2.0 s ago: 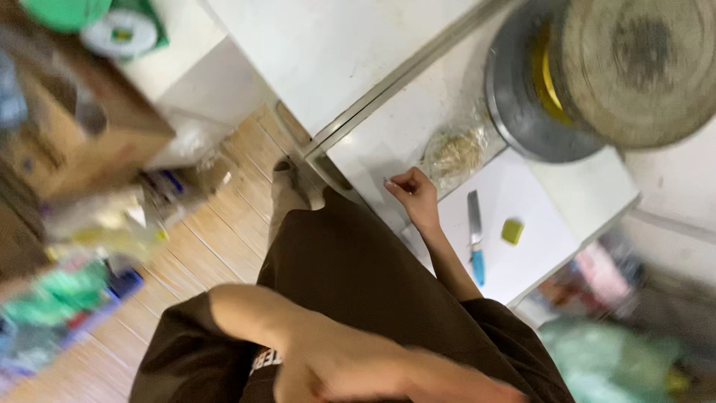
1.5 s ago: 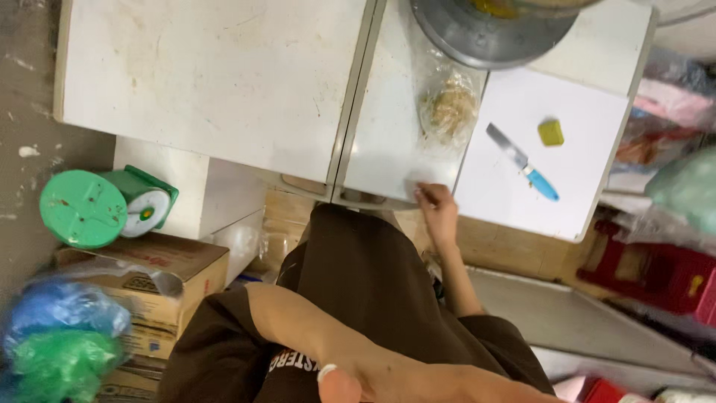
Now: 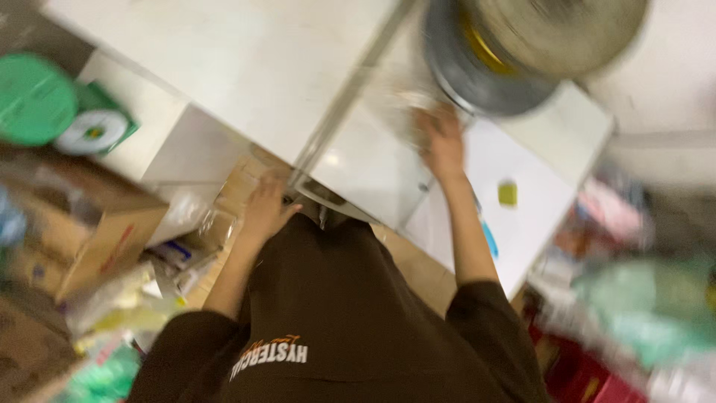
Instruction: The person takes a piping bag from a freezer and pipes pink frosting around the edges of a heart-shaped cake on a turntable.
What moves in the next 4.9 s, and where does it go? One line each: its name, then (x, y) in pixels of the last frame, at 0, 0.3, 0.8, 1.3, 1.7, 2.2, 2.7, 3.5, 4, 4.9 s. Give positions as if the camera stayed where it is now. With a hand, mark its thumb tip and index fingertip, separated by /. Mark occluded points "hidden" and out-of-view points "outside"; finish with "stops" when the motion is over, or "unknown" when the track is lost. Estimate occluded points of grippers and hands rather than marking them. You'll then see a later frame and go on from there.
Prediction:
white chest freezer lid: (257, 67) (257, 67) (257, 67) (257, 67) outside outside outside stops
clear plastic piping bag: hidden hidden hidden hidden hidden hidden (332, 60) (332, 60) (323, 61) (250, 85)
piping bag of white frosting: hidden hidden hidden hidden hidden hidden (287, 33) (287, 33) (290, 35) (224, 4)
left hand: (299, 208)/(284, 176) (317, 202)/(303, 172) (243, 309)/(219, 299) (171, 381)/(153, 360) (114, 355)/(104, 333) (173, 194)/(172, 179) (211, 114)/(215, 96) (137, 103)/(134, 83) (163, 96)/(165, 81) outside
right hand: (418, 145)/(416, 110) (351, 169)/(351, 147) (206, 265)/(194, 250) (235, 271)/(223, 253) (256, 177)/(256, 157) (259, 179)/(270, 170) unknown

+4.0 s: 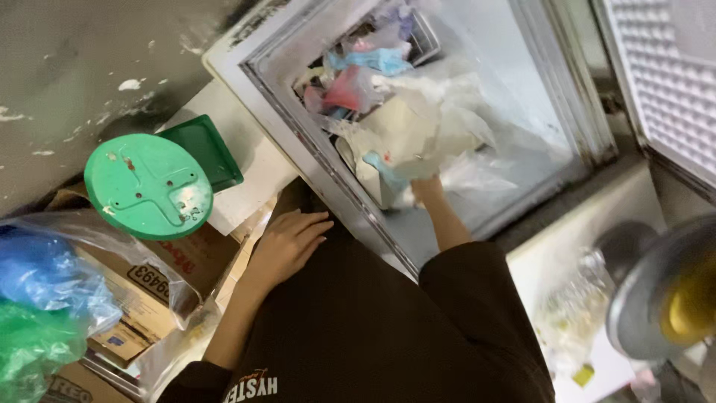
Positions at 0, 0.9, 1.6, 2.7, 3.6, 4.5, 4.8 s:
clear plastic piping bag: (447, 140) (454, 329) (465, 366) outside (606, 360) outside outside
piping bag of white frosting: (423, 95) (469, 248) (433, 244) (357, 55) outside stops
left hand: (322, 240)/(328, 223) (489, 236)/(496, 234) (438, 226)/(449, 236) outside/(360, 0) outside outside outside
right hand: (411, 196)/(414, 179) (484, 323)/(505, 287) outside/(486, 401) outside (516, 375)/(616, 378) outside outside

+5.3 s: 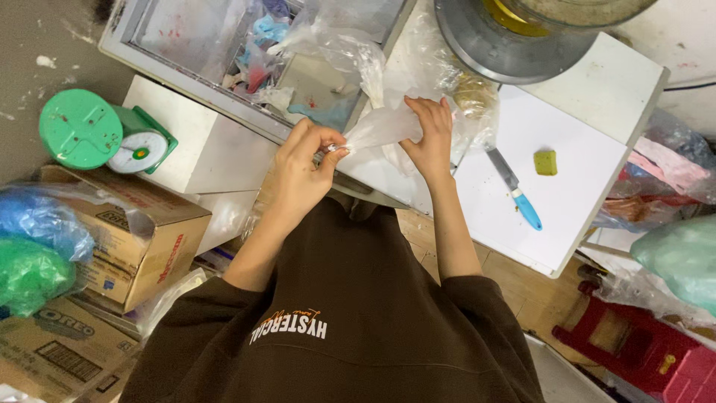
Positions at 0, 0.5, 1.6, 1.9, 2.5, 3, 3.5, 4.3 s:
clear plastic piping bag: (405, 121) (414, 114) (447, 116) (451, 114) (447, 115) (447, 106) (452, 104) (437, 92)
left hand: (345, 148)/(338, 139) (354, 157)/(345, 134) (427, 136)/(427, 92) (418, 103)/(416, 97) (426, 103)/(431, 82) (429, 103)/(424, 80) (436, 99)/(435, 68) (436, 62)/(412, 61)
right hand: (403, 138)/(407, 100) (419, 127)/(410, 102) (416, 121)/(429, 83) (416, 116)/(431, 82) (415, 116)/(435, 87) (419, 110)/(436, 85) (425, 109)/(442, 82) (440, 120)/(449, 100)

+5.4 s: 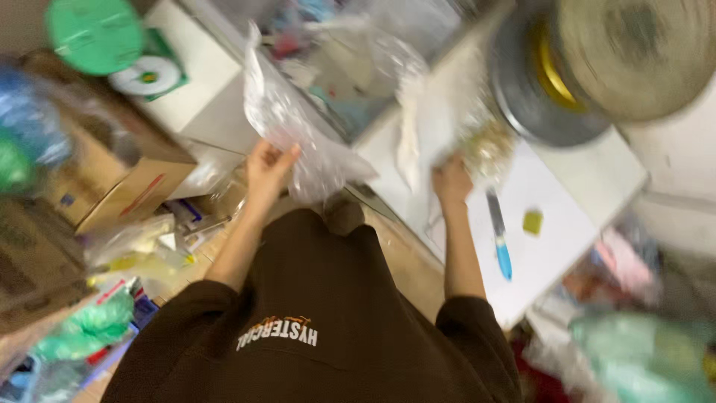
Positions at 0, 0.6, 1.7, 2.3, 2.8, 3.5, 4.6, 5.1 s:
clear plastic piping bag: (300, 137) (234, 238) (197, 288) (168, 253) (165, 238) (353, 111) (391, 71) (428, 140)
left hand: (296, 147)/(293, 142) (187, 229)/(213, 217) (150, 285)/(178, 266) (119, 259)/(135, 241) (151, 235)/(174, 220) (300, 193)/(312, 179) (346, 154)/(358, 135) (343, 178)/(384, 159)
right hand: (436, 167)/(456, 154) (90, 207)/(72, 185) outside outside (127, 275)/(101, 267) (338, 154)/(328, 118) (435, 69)/(428, 66) unknown

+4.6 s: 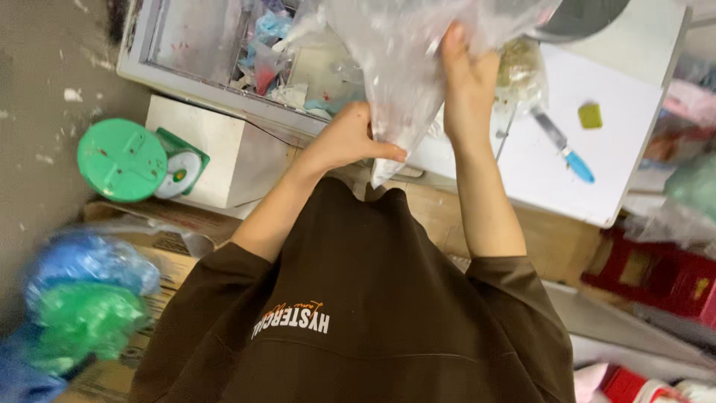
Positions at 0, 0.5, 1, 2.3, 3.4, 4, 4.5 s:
clear plastic piping bag: (408, 62) (472, 105) (503, 126) (628, 338) (662, 371) (648, 363) (623, 364)
piping bag of pink frosting: (588, 383) (588, 383) (588, 383) outside outside outside (711, 377)
left hand: (399, 158)/(399, 134) (410, 182)/(436, 144) (423, 187)/(456, 141) (588, 330)/(611, 311) outside outside (698, 378)/(703, 356)

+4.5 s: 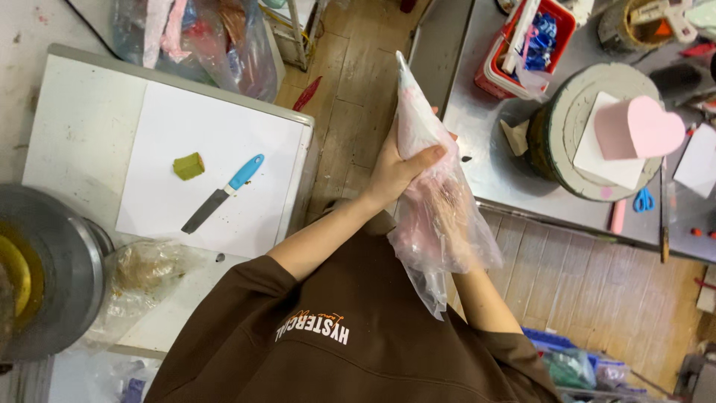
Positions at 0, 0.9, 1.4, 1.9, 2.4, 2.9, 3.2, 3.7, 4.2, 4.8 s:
clear plastic piping bag: (434, 190) (430, 129) (710, 312) outside outside outside outside outside outside outside
piping bag of pink frosting: (427, 168) (401, 135) (653, 287) outside outside outside outside outside outside outside
chipped pale green cake turntable: (604, 132) (604, 132) (604, 132) (604, 132) (604, 132) (604, 132) (604, 132) (604, 132) (600, 140) (595, 146)
pink heart-shaped cake on white board: (640, 128) (640, 128) (640, 128) (640, 128) (640, 128) (640, 128) (640, 128) (640, 128) (640, 142) (635, 146)
silver cone piping tip: (403, 72) hidden hidden outside hidden hidden hidden outside outside (671, 186)
left hand: (438, 151)/(424, 105) (341, 111)/(364, 106) (517, 242)/(520, 245) (583, 124)/(579, 120) (549, 114)/(545, 109) (546, 115)/(541, 115) (558, 107)/(552, 108) (535, 125)/(516, 110) (547, 144)/(526, 129) (527, 164)/(514, 168)
right hand: (417, 188)/(422, 166) (477, 189)/(482, 173) (653, 270)/(642, 259) outside outside outside outside outside outside outside

